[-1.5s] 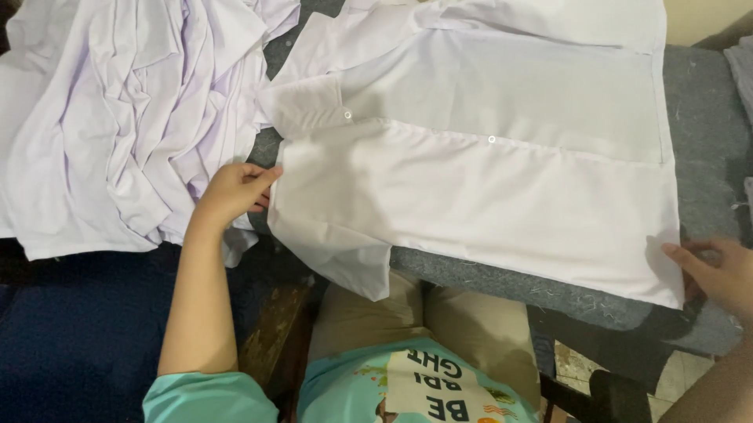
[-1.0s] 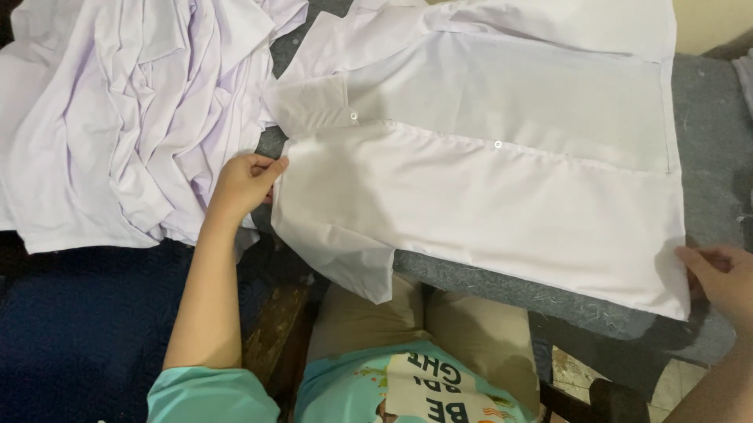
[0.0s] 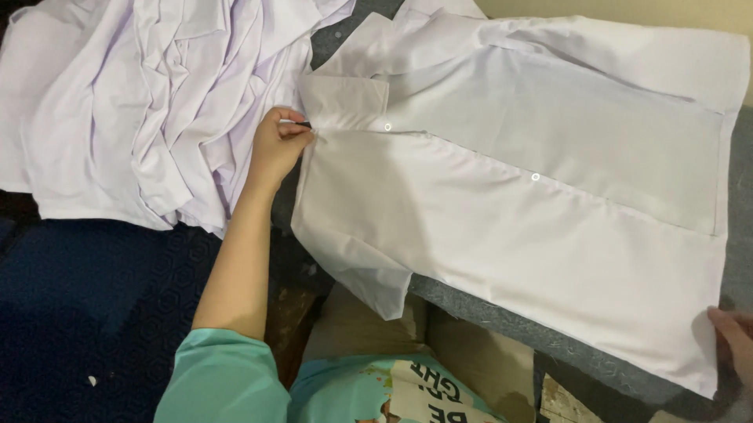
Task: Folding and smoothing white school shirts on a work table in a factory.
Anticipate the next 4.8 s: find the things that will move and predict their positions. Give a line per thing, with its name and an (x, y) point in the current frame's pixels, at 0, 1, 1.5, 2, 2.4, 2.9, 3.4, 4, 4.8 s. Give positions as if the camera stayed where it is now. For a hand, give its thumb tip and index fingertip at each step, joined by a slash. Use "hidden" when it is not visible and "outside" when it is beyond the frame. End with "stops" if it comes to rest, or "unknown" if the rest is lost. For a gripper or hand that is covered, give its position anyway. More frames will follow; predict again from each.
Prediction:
left hand: (310, 134)/(302, 122) (318, 68)/(307, 53) (467, 33)/(449, 26) (472, 3)/(483, 2) (442, 131)/(454, 124) (357, 49)/(360, 29) (308, 92)/(337, 91) (334, 56)/(334, 99) (344, 84)/(346, 91)
right hand: (709, 306)/(709, 319) outside (748, 174)/(749, 172) outside (734, 104)/(726, 114) (706, 124)/(714, 127) (730, 164)/(733, 145) (740, 147)/(742, 138) (709, 214)/(711, 226)

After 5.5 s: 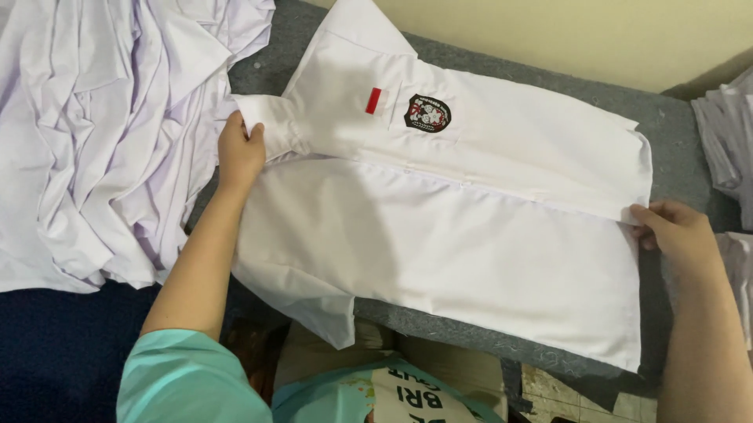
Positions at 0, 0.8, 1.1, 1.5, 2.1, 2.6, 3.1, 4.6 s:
left hand: (258, 126)/(253, 131) (355, 123)/(344, 89) (493, 203)/(503, 188) (494, 186)/(497, 182) (495, 183)/(496, 181) (488, 190)/(507, 197) (474, 172)/(475, 147) (487, 214)/(498, 177)
right hand: (633, 211)/(635, 220) (599, 201)/(610, 186) (513, 204)/(514, 185) (522, 200)/(518, 192) (525, 188)/(522, 184) (687, 159)/(681, 153) (627, 176)/(636, 191) (622, 201)/(616, 203)

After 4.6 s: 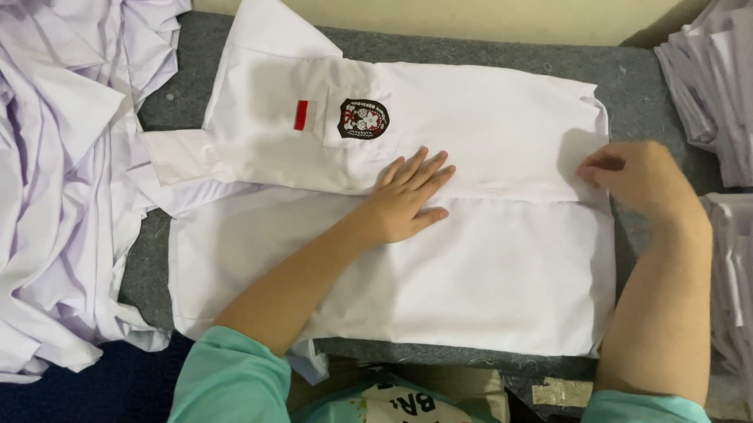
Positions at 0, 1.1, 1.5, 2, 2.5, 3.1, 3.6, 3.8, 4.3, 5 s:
left hand: (445, 212)/(451, 169) (309, 151)/(293, 103) (143, 178)/(158, 163) (167, 172)/(167, 166) (187, 154)/(204, 166) (188, 162)/(200, 160) (195, 161)/(165, 146) (189, 139)/(121, 102) (274, 41)/(237, 37) (243, 45)/(245, 49)
right hand: (586, 175)/(580, 178) (576, 187)/(594, 197) (579, 189)/(595, 187) (583, 190)/(598, 184) (587, 185)/(618, 199) (591, 191)/(633, 207) (580, 193)/(616, 204) (611, 143)/(633, 154) (573, 78)/(628, 71) (563, 83)/(579, 99)

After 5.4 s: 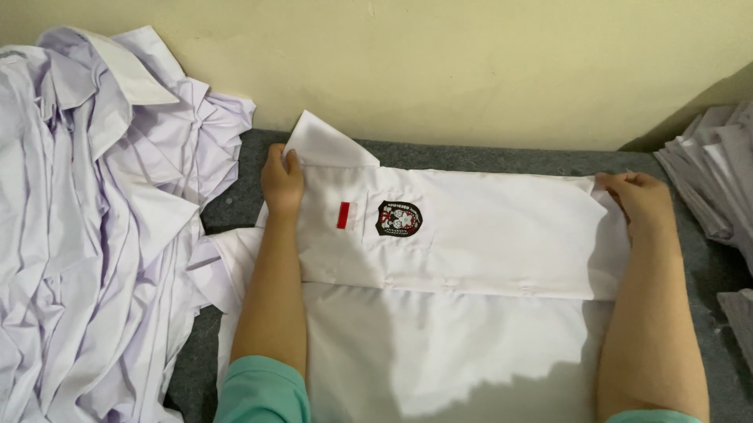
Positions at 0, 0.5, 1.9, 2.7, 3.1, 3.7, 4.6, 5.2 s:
left hand: (289, 152)/(290, 153) (289, 151)/(290, 152) (313, 140)/(293, 165) (318, 165)/(329, 136) (303, 141)/(287, 124) (354, 169)/(336, 151) (396, 185)/(378, 157) (346, 229)/(331, 200)
right hand: (600, 183)/(606, 188) (601, 183)/(610, 173) (589, 164)/(578, 146) (373, 141)/(375, 125) (383, 126)/(391, 117) (371, 161)/(372, 158) (568, 194)/(587, 175) (569, 194)/(604, 174)

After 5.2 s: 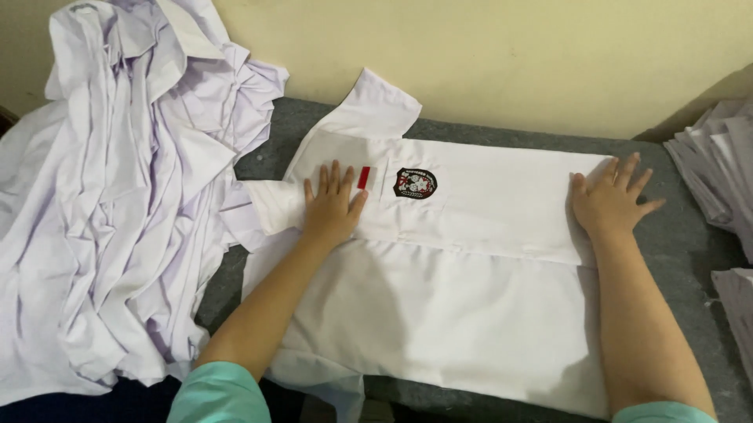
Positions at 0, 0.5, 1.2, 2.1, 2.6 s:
left hand: (365, 193)/(352, 167) (422, 207)/(421, 180) (294, 180)/(285, 159) (305, 175)/(309, 172) (288, 167)/(290, 168)
right hand: (577, 173)/(612, 158) (443, 200)/(461, 180) (560, 196)/(583, 179) (584, 197)/(613, 184) (584, 197)/(609, 186)

